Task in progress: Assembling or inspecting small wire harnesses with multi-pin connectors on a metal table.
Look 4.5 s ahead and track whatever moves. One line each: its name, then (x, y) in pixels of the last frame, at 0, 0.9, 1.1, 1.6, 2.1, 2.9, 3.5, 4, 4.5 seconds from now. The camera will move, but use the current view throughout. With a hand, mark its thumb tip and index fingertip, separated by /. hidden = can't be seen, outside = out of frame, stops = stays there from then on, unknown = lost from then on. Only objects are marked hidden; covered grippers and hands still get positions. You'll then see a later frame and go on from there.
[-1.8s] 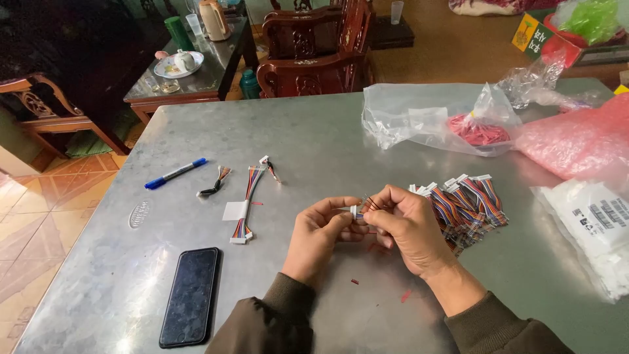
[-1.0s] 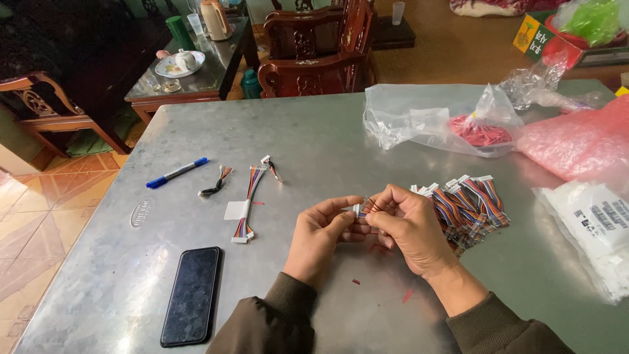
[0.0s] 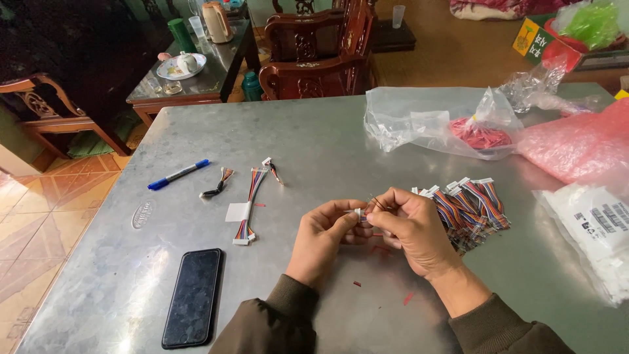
multicolored wire harness: (370, 213) (369, 213) (369, 212) (365, 212) (367, 215) (367, 215) (367, 218) (366, 217) (399, 203)
left hand: (356, 214)/(363, 207) (354, 216)/(362, 205) (355, 215)/(363, 205) (356, 212)/(361, 209) (355, 213)/(362, 209) (356, 213)/(364, 206) (357, 215)/(364, 209) (357, 214)/(366, 209) (353, 213)/(355, 196)
right hand: (367, 218)/(372, 218) (366, 221)/(372, 221) (367, 221)/(371, 221) (360, 219)/(366, 221) (369, 219)/(375, 222) (365, 218)/(369, 216) (370, 223)/(376, 222) (366, 222)/(373, 222) (400, 206)/(400, 204)

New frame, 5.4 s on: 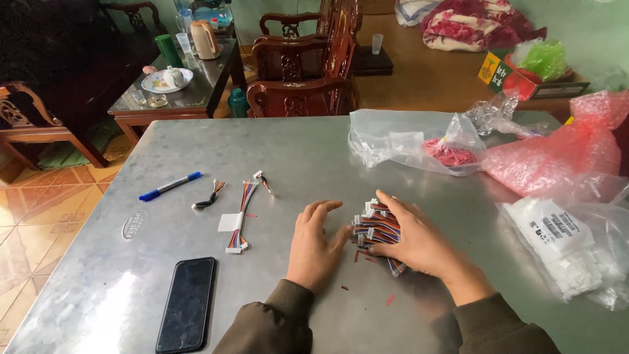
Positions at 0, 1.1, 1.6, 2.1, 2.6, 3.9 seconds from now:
bunch of multicolored wire harnesses: (385, 226) (360, 227) (361, 234) stops
left hand: (350, 227)/(340, 205) (345, 243)/(343, 214) (329, 229)/(332, 207) (334, 240)/(345, 209) (329, 221)/(334, 219) (344, 234)/(339, 205)
right hand: (363, 254)/(379, 194) (353, 252)/(350, 197) (364, 222)/(354, 213) (365, 248)/(365, 210) (374, 222)/(363, 205) (371, 219)/(363, 211)

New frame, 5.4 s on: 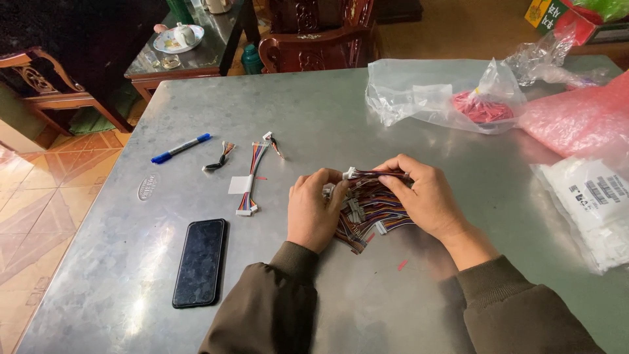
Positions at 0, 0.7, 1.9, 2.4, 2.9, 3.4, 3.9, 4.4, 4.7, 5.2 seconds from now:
bunch of multicolored wire harnesses: (368, 205) (368, 206) (368, 207) (359, 205) (359, 201) (355, 195) (358, 191) (371, 192) (375, 191) (364, 194)
left hand: (346, 182)/(343, 182) (350, 188)/(343, 185) (346, 182)/(335, 161) (336, 180)/(339, 163) (328, 182)/(334, 168) (331, 185)/(338, 176) (311, 167)/(316, 177) (322, 170)/(327, 197) (336, 189)/(337, 165) (327, 196)/(329, 182)
right hand: (381, 178)/(377, 172) (374, 182)/(374, 170) (380, 178)/(380, 169) (373, 193)/(370, 172) (355, 201)/(369, 159) (369, 205)/(362, 182) (376, 190)/(374, 165) (399, 231)/(405, 206) (385, 216)/(388, 173) (378, 211)/(376, 176)

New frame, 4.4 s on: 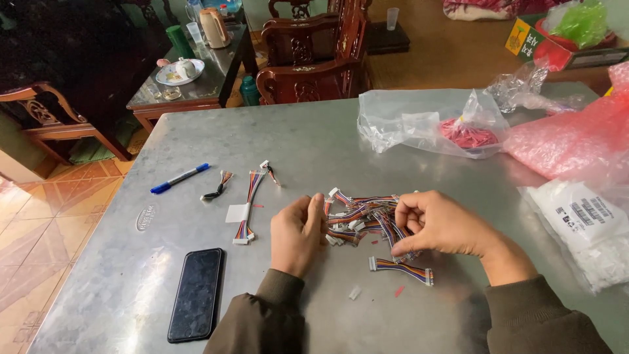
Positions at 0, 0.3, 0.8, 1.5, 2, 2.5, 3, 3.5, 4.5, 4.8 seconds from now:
bunch of multicolored wire harnesses: (366, 218) (370, 217) (360, 220) (365, 226) (374, 218) (366, 220) (369, 223) (371, 224) (363, 214) (356, 207)
left hand: (318, 198)/(324, 225) (332, 216)/(333, 192) (324, 222)/(326, 209) (337, 206)/(338, 199) (334, 210)/(316, 238) (328, 210)/(328, 227) (336, 221)/(331, 201) (326, 213)/(328, 199) (325, 225)/(321, 197) (322, 204)/(316, 216)
right hand: (395, 256)/(400, 231) (381, 242)/(382, 199) (374, 236)/(371, 202) (366, 212)/(362, 210) (401, 281)/(412, 251) (359, 227)/(347, 191) (368, 219)/(356, 188) (367, 213)/(359, 190) (393, 212)/(390, 194) (372, 285)/(364, 280)

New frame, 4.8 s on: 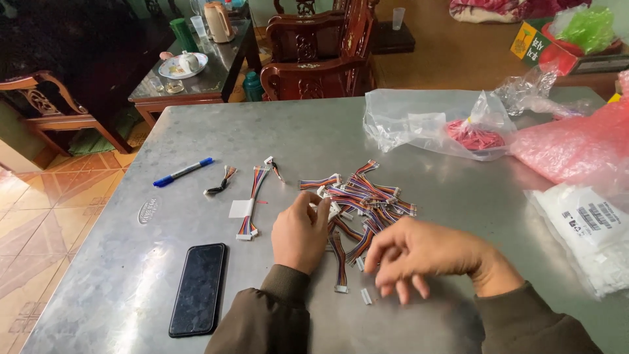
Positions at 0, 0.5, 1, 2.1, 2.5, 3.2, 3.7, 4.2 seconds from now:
bunch of multicolored wire harnesses: (362, 205) (362, 204) (356, 192) (359, 194) (359, 193) (357, 188) (361, 185) (361, 185)
left hand: (327, 201)/(320, 213) (341, 199)/(337, 240) (343, 224)/(326, 232) (341, 220)/(343, 212) (348, 234)/(345, 228) (347, 217)/(343, 199) (360, 225)/(363, 225) (371, 226)/(371, 233)
right hand: (377, 284)/(369, 279) (393, 256)/(395, 260) (374, 227)/(371, 221) (382, 196)/(386, 197) (382, 209)/(390, 194) (372, 213)/(374, 207) (359, 208)/(363, 213) (365, 204)/(371, 211)

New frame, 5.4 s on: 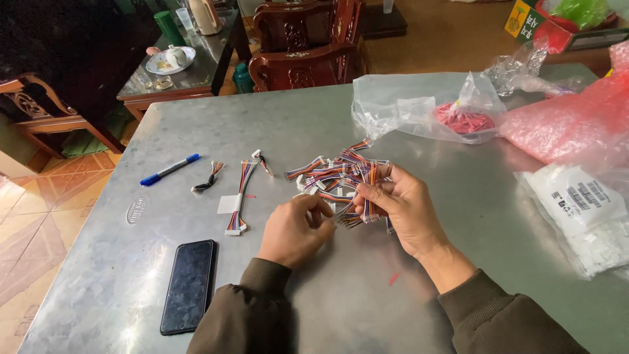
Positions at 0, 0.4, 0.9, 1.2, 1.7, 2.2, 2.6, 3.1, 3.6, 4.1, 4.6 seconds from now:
multicolored wire harness: (371, 190) (371, 185) (307, 246) (334, 205) (357, 196) (358, 193) (355, 196) (355, 199) (355, 198) (359, 195) (361, 195)
left hand: (329, 224)/(330, 219) (332, 213)/(332, 207) (271, 177)/(263, 171) (304, 182)/(304, 177) (341, 200)/(345, 199) (334, 199)/(342, 183) (334, 199)/(340, 185) (335, 201)/(340, 189) (336, 204)/(343, 191) (344, 200)/(346, 195) (345, 205)/(346, 187)
right hand: (358, 183)/(366, 180) (358, 188)/(363, 190) (308, 258)/(319, 257) (340, 212)/(342, 211) (346, 205)/(352, 205) (345, 201)/(350, 199) (344, 204)/(348, 203) (343, 209)/(346, 206) (344, 204)/(346, 202) (347, 204)/(350, 198) (352, 205)/(356, 202)

